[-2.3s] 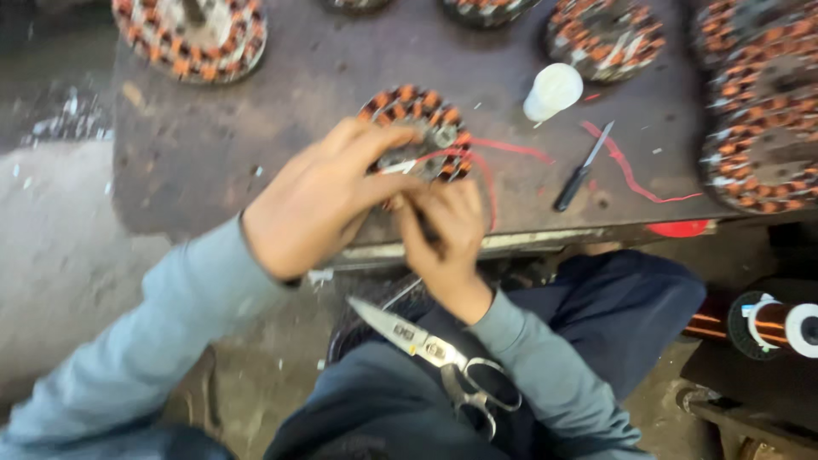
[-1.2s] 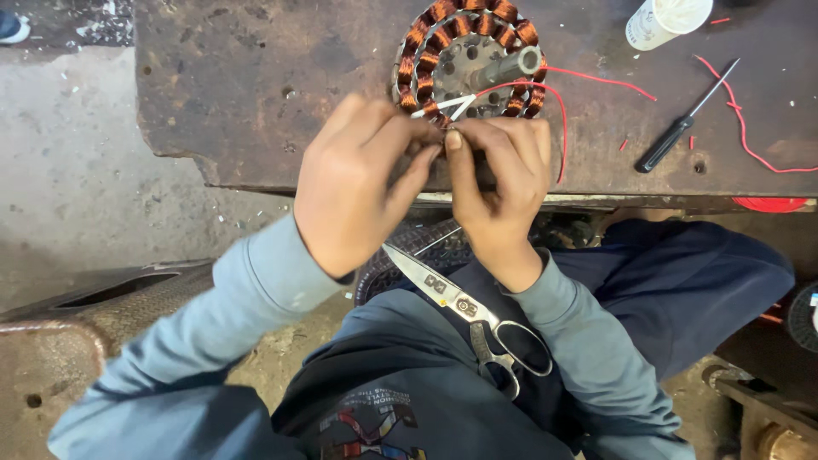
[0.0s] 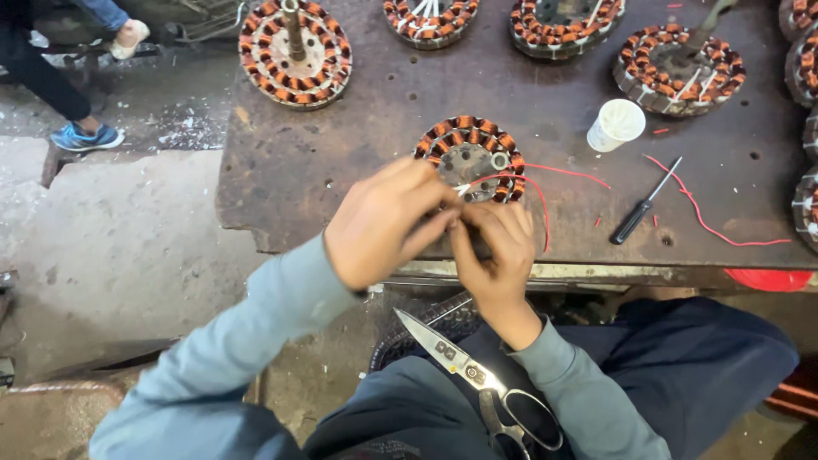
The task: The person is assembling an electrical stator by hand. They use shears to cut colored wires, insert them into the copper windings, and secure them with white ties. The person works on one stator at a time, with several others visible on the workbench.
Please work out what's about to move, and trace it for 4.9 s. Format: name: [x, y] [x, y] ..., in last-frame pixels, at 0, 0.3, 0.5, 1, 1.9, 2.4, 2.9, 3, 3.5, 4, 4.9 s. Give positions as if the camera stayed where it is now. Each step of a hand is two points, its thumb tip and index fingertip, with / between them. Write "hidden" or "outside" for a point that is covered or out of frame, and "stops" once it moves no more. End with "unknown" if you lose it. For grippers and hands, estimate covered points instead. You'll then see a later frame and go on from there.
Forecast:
left hand: [446, 224]/[446, 204] [439, 225]/[435, 210] [440, 238]/[436, 222] [443, 205]/[437, 192] [438, 223]/[429, 207] [438, 221]/[428, 208] [437, 205]/[426, 193] [433, 202]/[425, 188] [431, 224]/[429, 205] [435, 228]/[435, 208] [433, 201]/[427, 201]
right hand: [454, 220]/[461, 210] [455, 220]/[460, 214] [456, 218]/[459, 210] [452, 220]/[458, 214] [456, 208]/[459, 203] [454, 214]/[459, 207] [453, 214]/[457, 209] [452, 212]/[457, 205] [454, 214]/[458, 208] [452, 214]/[458, 207] [504, 240]/[525, 206]

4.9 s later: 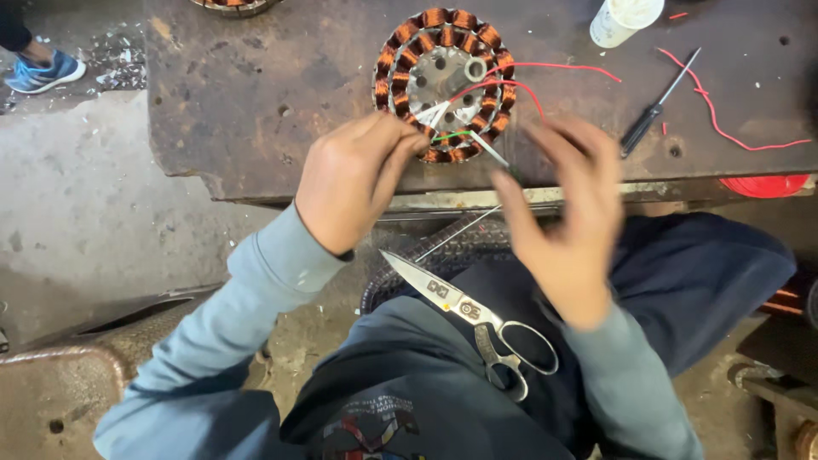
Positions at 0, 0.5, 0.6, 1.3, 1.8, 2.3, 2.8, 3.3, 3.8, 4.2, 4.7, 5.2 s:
copper-wound stator with red leads: [444, 86] [423, 94] [418, 95] [419, 87] [408, 105] [428, 95] [432, 97] [429, 96] [434, 97] [424, 101] [401, 115] [409, 126]
large metal shears: [469, 310] [469, 310] [473, 322] [454, 291] [468, 305] [466, 286] [458, 283] [460, 284] [460, 287] [474, 295] [473, 321] [471, 351]
green wire with white sleeve: [492, 153] [466, 168] [464, 168] [465, 170] [450, 187] [464, 176] [462, 173] [458, 172] [464, 177] [456, 185] [440, 195] [462, 185]
left hand: [416, 142]/[410, 143] [404, 167]/[398, 151] [401, 169]/[395, 152] [374, 142]/[376, 133] [391, 171]/[383, 144] [398, 162]/[391, 142] [396, 165]/[392, 148] [396, 165]/[391, 149] [398, 168]/[392, 152] [392, 165]/[386, 148] [392, 170]/[385, 155] [401, 175]/[391, 161]
right hand: [506, 183]/[532, 139] [518, 391]/[529, 361] [516, 372]/[524, 344] [480, 374]/[493, 354] [493, 374]/[481, 362] [461, 347]/[465, 331] [451, 344]/[466, 331] [452, 342]/[465, 329] [448, 342]/[465, 335] [477, 354]/[485, 343] [510, 327]/[517, 303] [464, 206]/[485, 168]

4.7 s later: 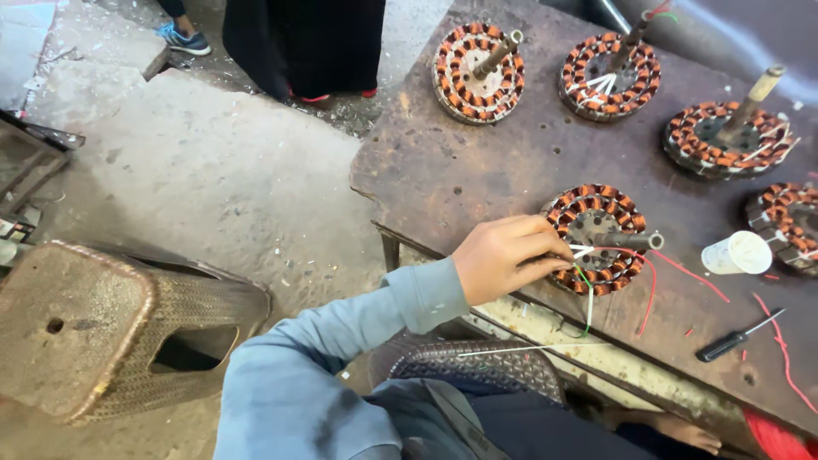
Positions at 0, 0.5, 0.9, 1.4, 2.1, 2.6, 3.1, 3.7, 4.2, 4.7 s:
large metal shears: [505, 428] [497, 454] stops
green wire with white sleeve: [591, 308] [614, 311] [592, 302] [604, 294] [611, 298] [601, 291] [591, 288] [601, 297] [598, 299] [599, 308]
left hand: [560, 270]/[561, 257] [566, 277]/[563, 263] [571, 283]/[566, 264] [576, 267]/[555, 251] [559, 275]/[583, 270] [563, 283]/[576, 273] [567, 284]/[576, 270] [566, 281]/[586, 268] [560, 279]/[575, 266] [562, 276]/[583, 266]
right hand: [531, 454]/[546, 436] [591, 326]/[627, 308] [597, 314]/[612, 304] [610, 312]/[621, 304] [621, 314]/[635, 306] [614, 307]/[620, 297] [609, 307]/[610, 293] [589, 304]/[611, 294] [596, 308]/[613, 298] [597, 311]/[611, 302]

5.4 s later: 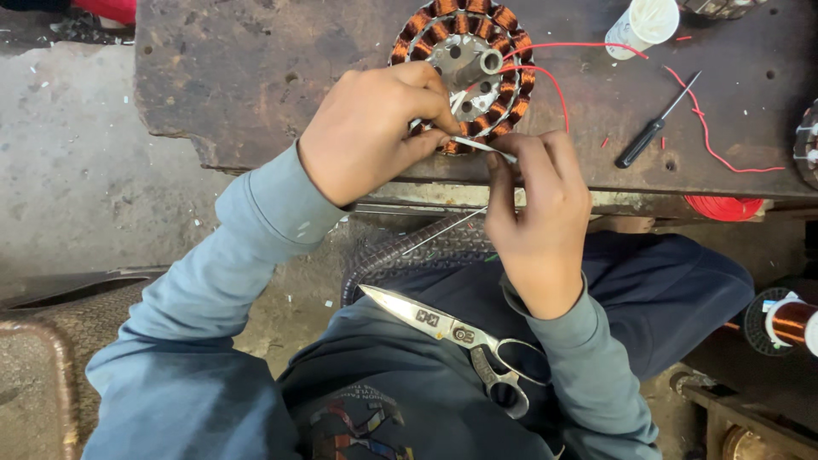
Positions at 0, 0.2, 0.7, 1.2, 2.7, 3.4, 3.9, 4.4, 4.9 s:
copper-wound stator with red leads: [461, 73] [461, 72] [465, 70] [464, 71] [466, 76] [466, 74] [470, 68] [435, 76] [431, 75]
green wire with white sleeve: [487, 149] [472, 143] [474, 145] [509, 181] [476, 185] [456, 217] [446, 208] [415, 185] [425, 183]
left hand: [443, 142]/[448, 127] [446, 138]/[450, 127] [444, 140]/[454, 122] [445, 142]/[452, 127] [446, 137]/[457, 99] [445, 137]/[457, 100] [453, 130]/[478, 87] [431, 116]/[434, 102] [408, 112]/[405, 115]
right hand: [498, 159]/[501, 142] [490, 152]/[496, 151] [491, 155]/[500, 153] [536, 242]/[518, 223] [476, 195]/[481, 216] [472, 195]/[459, 218] [469, 189]/[449, 185] [438, 178]/[422, 201] [464, 169]/[477, 188]

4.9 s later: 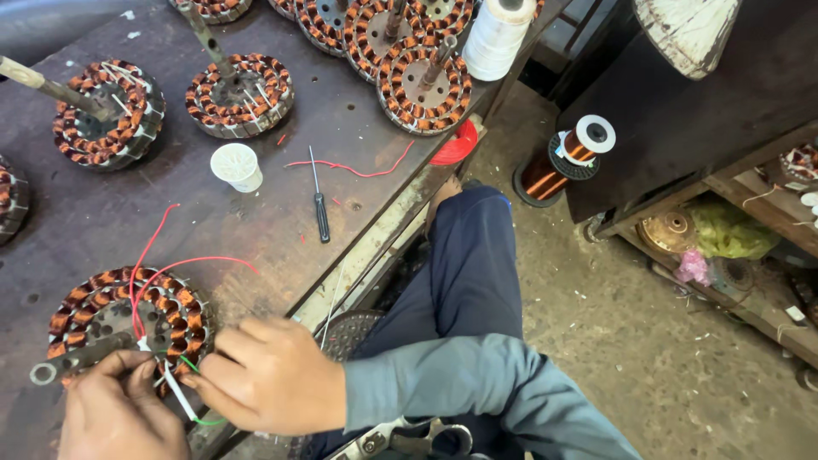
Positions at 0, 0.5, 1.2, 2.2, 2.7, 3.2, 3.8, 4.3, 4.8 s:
copper-wound stator with red leads: [130, 335] [128, 328] [126, 336] [142, 349] [144, 344] [136, 336] [146, 329] [144, 330] [140, 333]
green wire with white sleeve: [198, 411] [193, 412] [198, 395] [166, 329] [168, 325] [178, 323] [188, 304] [188, 300] [174, 290]
left hand: [141, 374]/[141, 378] [116, 383]/[115, 388] [170, 425]/[168, 391] [145, 416]/[131, 410] [151, 404]/[129, 406] [140, 391]/[110, 397] [136, 398]/[114, 391] [138, 392]/[114, 399] [147, 380]/[119, 386]
right hand: [198, 385]/[224, 382] [171, 369]/[162, 355] [171, 372]/[151, 356] [204, 269]/[201, 268] [197, 272]/[200, 277] [191, 287]/[204, 292] [233, 243]/[226, 248] [241, 234]/[232, 241] [221, 264]/[212, 254]

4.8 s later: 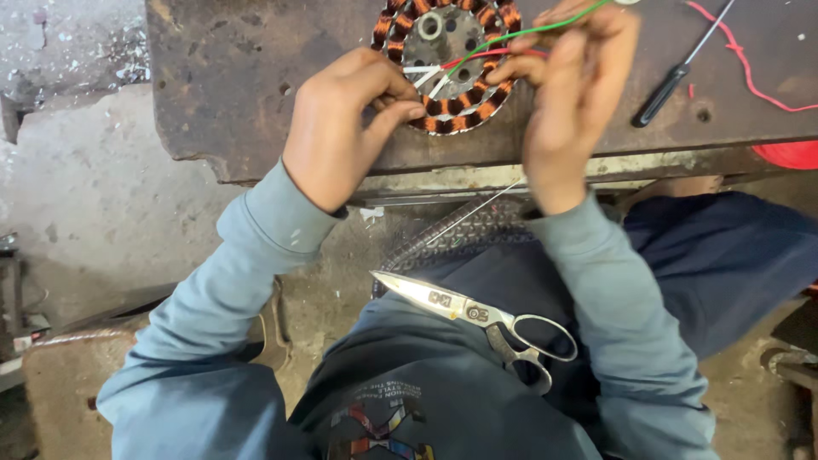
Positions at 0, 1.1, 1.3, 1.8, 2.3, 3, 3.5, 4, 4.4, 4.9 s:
copper-wound stator with red leads: [446, 59] [444, 48] [443, 48] [433, 52] [453, 63] [459, 67] [464, 56] stops
large metal shears: [477, 313] [477, 313] [477, 313] [477, 313] [477, 313] [477, 313] [487, 328] [551, 320] [777, 106] outside
green wire with white sleeve: [506, 38] [511, 44] [510, 45] [515, 72] [543, 113] [463, 147] [467, 66] outside outside outside
left hand: [417, 108]/[401, 94] [399, 51]/[394, 37] [409, 82]/[402, 54] [424, 94]/[393, 64] [446, 106]/[448, 84] [447, 87]/[467, 65] outside outside outside outside
right hand: [571, 44]/[568, 25] [501, 37]/[512, 5] [499, 37]/[514, 12] [491, 109]/[509, 50] [487, 76]/[496, 76] [609, 317]/[646, 286] [557, 403]/[560, 365] [599, 377]/[592, 362] [746, 263]/[760, 240] [638, 81]/outside

